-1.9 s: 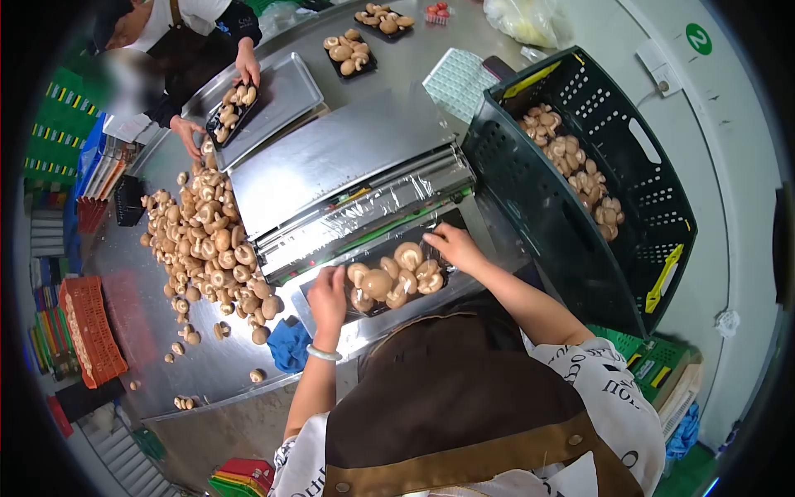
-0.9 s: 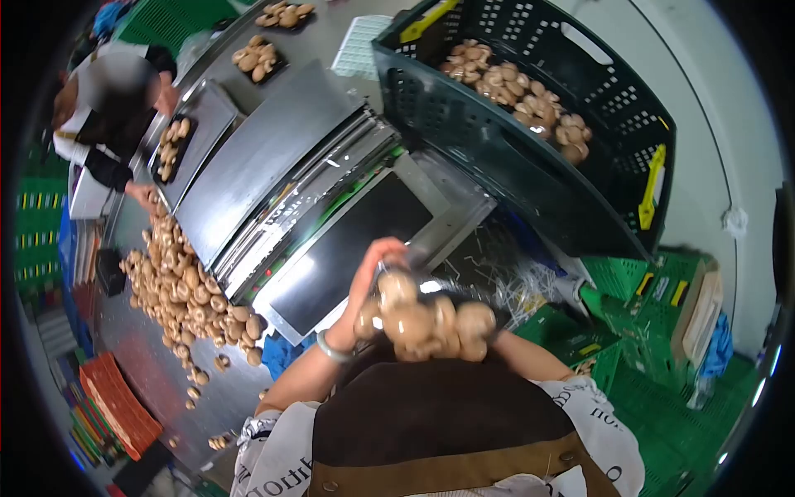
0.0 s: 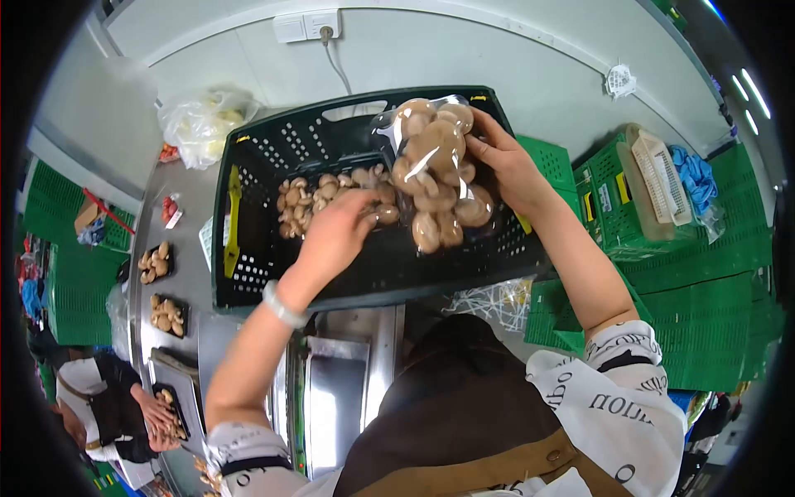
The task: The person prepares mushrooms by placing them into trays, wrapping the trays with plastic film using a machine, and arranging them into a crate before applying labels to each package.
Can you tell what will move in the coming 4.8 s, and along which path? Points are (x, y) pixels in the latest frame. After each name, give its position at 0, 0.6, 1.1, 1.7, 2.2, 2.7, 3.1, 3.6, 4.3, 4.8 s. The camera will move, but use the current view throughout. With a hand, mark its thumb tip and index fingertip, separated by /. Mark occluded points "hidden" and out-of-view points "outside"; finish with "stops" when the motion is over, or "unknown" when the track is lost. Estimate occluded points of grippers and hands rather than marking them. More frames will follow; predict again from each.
black tray of mushrooms: (435, 171) (459, 172) (453, 180) (453, 183) (455, 186) (464, 193) (455, 186) (454, 192) (417, 217) (417, 217)
left hand: (372, 223)/(376, 200) (425, 213)/(434, 188) (425, 214)/(434, 189) (424, 213)/(431, 182) (424, 213)/(430, 182) (423, 214)/(429, 180) (424, 211)/(428, 179) (354, 215)/(350, 181) (228, 352)/(213, 333) (181, 466)/(178, 468)
right hand: (465, 141)/(454, 118) (469, 149)/(471, 134) (451, 164)/(461, 149) (441, 169)/(455, 153) (440, 170)/(452, 151) (452, 167)/(453, 153) (451, 156)/(444, 149) (438, 182)/(448, 156) (305, 243)/(300, 229) (192, 421)/(184, 405)

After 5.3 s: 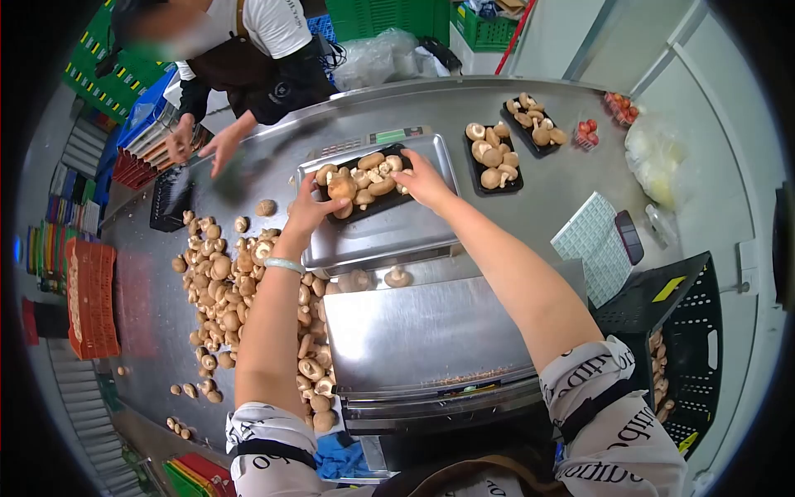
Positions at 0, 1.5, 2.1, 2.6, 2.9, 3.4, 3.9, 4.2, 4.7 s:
black tray of mushrooms: (364, 181) (482, 357) (480, 361) (484, 349) (478, 354) (486, 355) stops
clear plastic wrap film: (467, 397) (467, 397) (467, 397) (467, 397) (467, 397) (467, 397) (475, 394) (491, 413) (470, 330)
left hand: (345, 202)/(317, 172) (442, 361)/(445, 352) (435, 374)/(439, 362) (441, 365)/(442, 361) (348, 455)/(344, 456) (331, 460)/(322, 464) (394, 421)/(382, 421) (400, 438)/(393, 447) (430, 314)/(427, 319)
right hand: (391, 173)/(406, 152) (489, 383)/(500, 358) (481, 381)/(489, 355) (458, 363)/(466, 342) (470, 382)/(478, 355) (535, 434)/(539, 425) (551, 384)/(563, 377) (584, 398)/(583, 404) (522, 295)/(526, 290)

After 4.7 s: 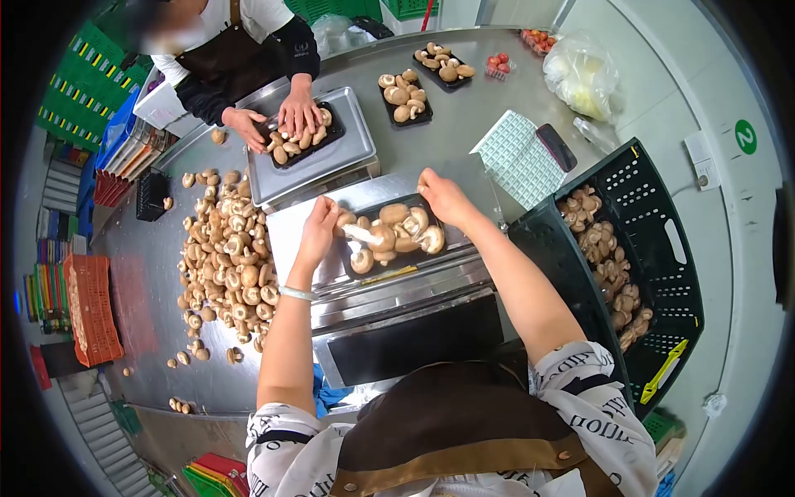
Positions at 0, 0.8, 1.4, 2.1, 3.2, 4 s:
black tray of mushrooms: (391, 236) (416, 335) (428, 353) (444, 359) (654, 287) (548, 237)
clear plastic wrap film: (388, 230) (413, 313) (411, 280) stops
left hand: (337, 205)/(335, 211) (343, 307)/(353, 325) (373, 351)/(369, 349) (410, 336)/(419, 323) (511, 335)/(513, 332) (482, 292)/(482, 292)
right hand: (418, 184)/(424, 182) (463, 293)/(467, 291) (470, 323)/(477, 317) (483, 347)/(481, 345) (673, 281)/(662, 265) (568, 242)/(573, 243)

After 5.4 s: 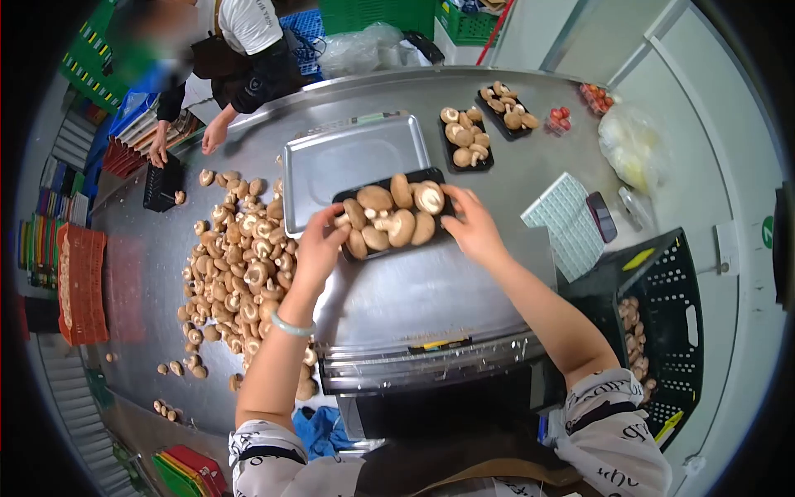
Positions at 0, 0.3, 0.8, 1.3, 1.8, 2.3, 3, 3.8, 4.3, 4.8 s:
black tray of mushrooms: (391, 215) (432, 297) (435, 300) (450, 307) (451, 320) (451, 320) (454, 347) (465, 433) (477, 443) (495, 432)
clear plastic wrap film: (429, 368) (429, 368) (429, 368) (429, 368) (445, 360) (460, 378) (442, 326) (451, 353) stops
left hand: (346, 229)/(345, 210) (384, 295)/(379, 285) (385, 296)/(382, 289) (427, 306)/(410, 273) (336, 356)/(327, 353) (344, 391)/(343, 398) (402, 307)/(407, 305) (415, 406)/(407, 410) (395, 417)/(389, 415) (475, 407)/(489, 390)
right hand: (446, 221)/(444, 191) (482, 310)/(485, 282) (482, 317)/(488, 287) (467, 306)/(481, 272) (535, 330)/(544, 322) (568, 350)/(563, 362) (475, 300)/(477, 295) (495, 397)/(498, 393) (533, 414)/(535, 410) (501, 416)/(500, 412)

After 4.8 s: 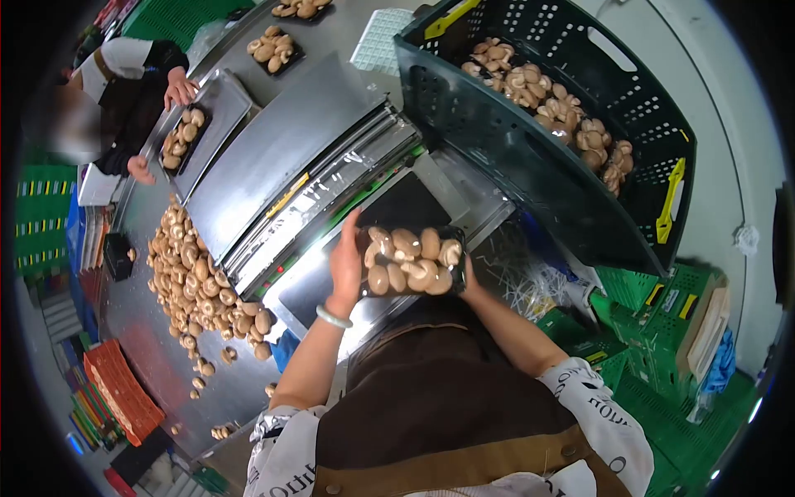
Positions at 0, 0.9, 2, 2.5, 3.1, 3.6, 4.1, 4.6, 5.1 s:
black tray of mushrooms: hidden hidden (463, 97) (468, 71) stops
black tray of mushrooms: (411, 261) (592, 97) (517, 120) (499, 122) hidden hidden hidden hidden (503, 92)
black tray of mushrooms: (183, 138) (183, 138) (183, 138) (183, 138) (183, 138) (186, 134) (220, 136) (268, 163) (268, 163)
left hand: (364, 241)/(365, 215) (449, 216)/(449, 203) (469, 79)/(482, 72) (526, 41)/(529, 30) (158, 181)/(166, 181) (161, 153)/(169, 159) (184, 162)/(189, 163) (217, 234)/(218, 232) (250, 252)/(239, 263)
right hand: (438, 249)/(437, 246) (614, 112)/(585, 72) (535, 110)/(529, 110) (525, 123)/(538, 122) outside (186, 104)/(198, 96) (230, 111)/(233, 90) (328, 118)/(332, 106) (354, 156)/(364, 153)

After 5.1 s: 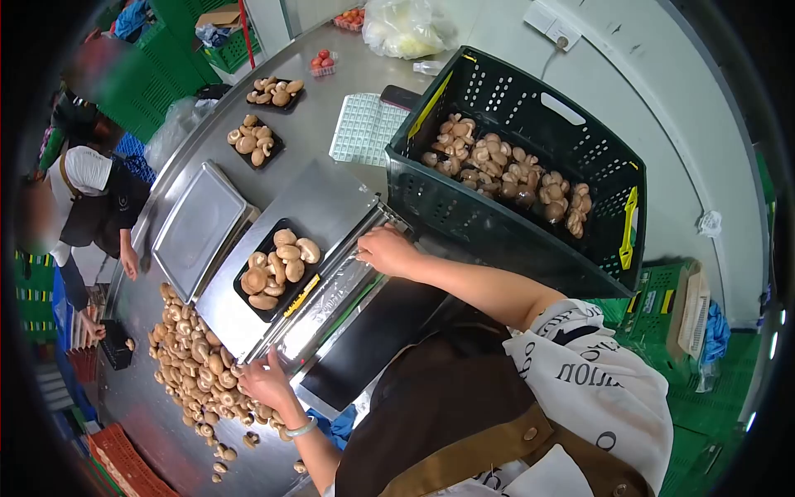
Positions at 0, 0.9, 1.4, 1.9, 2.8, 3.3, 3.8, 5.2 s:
black tray of mushrooms: (278, 267) (278, 267) (304, 293) (304, 294) (376, 342) (413, 338) (485, 419) (557, 214)
clear plastic wrap film: (325, 298) (279, 271) (304, 291) (305, 289) (330, 300) (330, 300) (330, 300) hidden
left hand: (274, 352)/(265, 362) (233, 277)/(233, 277) (254, 308)/(262, 318) (251, 311)/(260, 319) (334, 372)/(329, 374) (354, 347)/(352, 334) (483, 407)/(487, 388) (508, 183)/(528, 166)
right hand: (358, 257)/(366, 253) (275, 222)/(280, 215) (300, 251)/(300, 241) (300, 249)/(306, 249) (396, 300)/(399, 293) (454, 296)/(458, 292) (465, 399)/(458, 409) (570, 188)/(565, 196)

